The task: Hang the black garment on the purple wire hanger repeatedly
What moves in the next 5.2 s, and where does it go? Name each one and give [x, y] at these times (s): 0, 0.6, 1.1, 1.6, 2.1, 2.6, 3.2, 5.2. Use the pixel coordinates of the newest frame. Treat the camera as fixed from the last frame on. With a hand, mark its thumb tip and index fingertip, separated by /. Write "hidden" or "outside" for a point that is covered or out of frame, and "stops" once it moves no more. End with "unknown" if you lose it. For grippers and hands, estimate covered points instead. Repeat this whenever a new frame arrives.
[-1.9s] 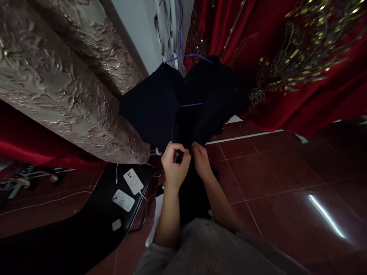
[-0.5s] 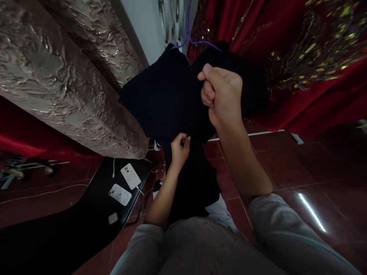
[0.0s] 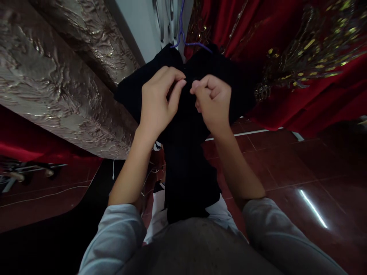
black garment: [186, 126] [196, 121] [191, 160] [193, 160] [190, 163] [189, 151] [184, 156] [190, 129]
left hand: [193, 85]/[187, 87] [141, 112]/[143, 105] [192, 118]/[197, 120] [177, 144]/[172, 149] [178, 134]/[185, 123] [159, 138]/[154, 139] [140, 136]/[141, 141] [149, 45]/[151, 55]
right hand: [189, 80]/[192, 97] [176, 126]/[182, 133] [198, 140]/[204, 126] [199, 119]/[203, 111] [186, 117]/[186, 111] [199, 96]/[196, 89] [182, 95]/[177, 88] unknown

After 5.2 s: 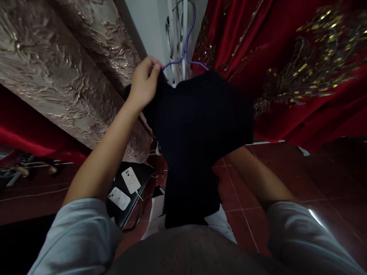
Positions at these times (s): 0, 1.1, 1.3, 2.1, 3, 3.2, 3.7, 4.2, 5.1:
black garment: [192, 136] [188, 138] [180, 175] [187, 122] [186, 133] [185, 134] [184, 133] [186, 133] [198, 130]
purple wire hanger: [185, 62] [178, 56] [155, 136] [153, 46] [173, 63] stops
left hand: [161, 61]/[162, 69] [171, 83]/[174, 77] [156, 155]/[165, 138] [151, 116]/[150, 96] [183, 148]/[171, 140] [181, 150]/[171, 144] [179, 156]/[180, 153] [184, 149]/[185, 148] [148, 103]/[152, 105]

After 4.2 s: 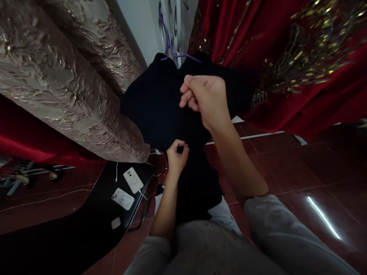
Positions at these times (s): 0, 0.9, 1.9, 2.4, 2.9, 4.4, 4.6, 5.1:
black garment: [186, 128] [197, 125] [193, 169] [187, 157] [187, 151] [193, 123] [194, 119] [178, 168]
purple wire hanger: [171, 57] [171, 57] [171, 57] [171, 57] [171, 57] [173, 50] [157, 44] [158, 109]
left hand: [185, 145]/[185, 144] [146, 101]/[150, 102] [176, 151]/[175, 148] [157, 147]/[166, 136] [136, 125]/[133, 127] [143, 80]/[139, 84] [146, 77]/[137, 81] [176, 105]/[181, 108]
right hand: [186, 63]/[184, 92] [171, 124]/[175, 134] [190, 120]/[192, 129] [177, 96]/[174, 91] [203, 97]/[213, 104] [282, 38]/[234, 58] [268, 27]/[220, 44] [181, 122]/[181, 89]

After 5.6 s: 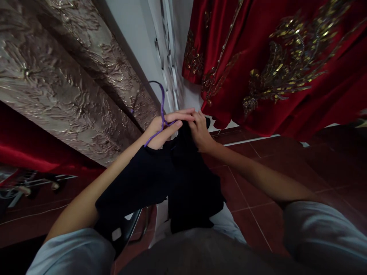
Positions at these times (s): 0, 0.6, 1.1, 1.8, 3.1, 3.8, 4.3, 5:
black garment: [175, 174] [183, 136] [180, 140] [180, 137] [184, 138] [183, 141] [187, 139] [189, 148]
purple wire hanger: [165, 127] [192, 54] [170, 66] [174, 73] stops
left hand: [188, 125]/[196, 121] [115, 103]/[141, 109] [152, 130]/[149, 122] [162, 148]/[159, 145] [178, 154]/[182, 154] [178, 112]/[176, 101] [167, 101]/[168, 103] [163, 128]/[162, 131]
right hand: [182, 140]/[183, 117] [210, 103]/[218, 66] [203, 105]/[202, 68] [182, 131]/[185, 136] [182, 151]/[183, 159] [178, 96]/[182, 113] [179, 115]/[179, 123] [185, 149]/[186, 158]

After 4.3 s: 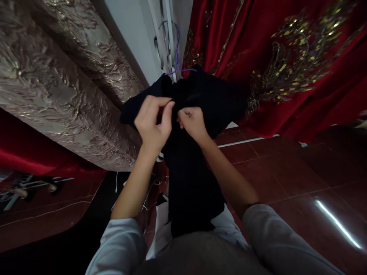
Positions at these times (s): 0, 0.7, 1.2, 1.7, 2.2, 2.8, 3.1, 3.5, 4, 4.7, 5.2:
black garment: [188, 141] [189, 150] [193, 185] [193, 178] [192, 173] [184, 164] [181, 161] [187, 163] [189, 146] [193, 138] [195, 167]
purple wire hanger: [178, 71] [178, 71] [178, 71] [178, 71] [178, 71] [178, 71] [178, 71] [182, 69] [170, 69] [176, 68] [161, 112]
left hand: [168, 102]/[169, 104] [163, 130]/[161, 132] [202, 139]/[208, 140] [191, 149]/[184, 157] [180, 148]/[176, 152] [131, 138]/[132, 142] [129, 134]/[132, 136] [152, 100]/[157, 92] [134, 83]/[129, 85] [153, 85]/[156, 82] [161, 110]/[162, 101]
right hand: [179, 116]/[179, 125] [185, 151]/[186, 160] [184, 157]/[184, 140] [191, 144]/[196, 139] [190, 120]/[195, 128] [176, 111]/[174, 106] [187, 110]/[193, 117] [191, 118]/[192, 122] [226, 91]/[225, 100] [233, 80]/[225, 95] [182, 175]/[179, 159]

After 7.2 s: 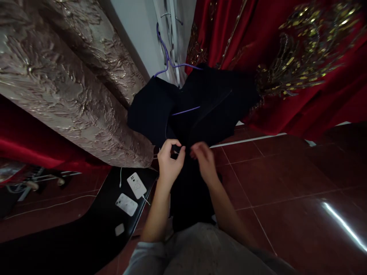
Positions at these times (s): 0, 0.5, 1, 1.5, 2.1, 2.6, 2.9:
black garment: [189, 134] [188, 136] [188, 135] [187, 139] [190, 141] stops
left hand: [183, 147]/[181, 148] [183, 155]/[180, 149] [183, 153]/[184, 156] [182, 150]/[182, 153] [176, 99]/[178, 100] [179, 98]/[177, 104] unknown
right hand: [196, 147]/[194, 153] [184, 151]/[185, 160] [181, 148]/[182, 155] [174, 80]/[176, 94] [179, 101]/[183, 111] [181, 107]/[186, 117] [171, 121]/[178, 128]

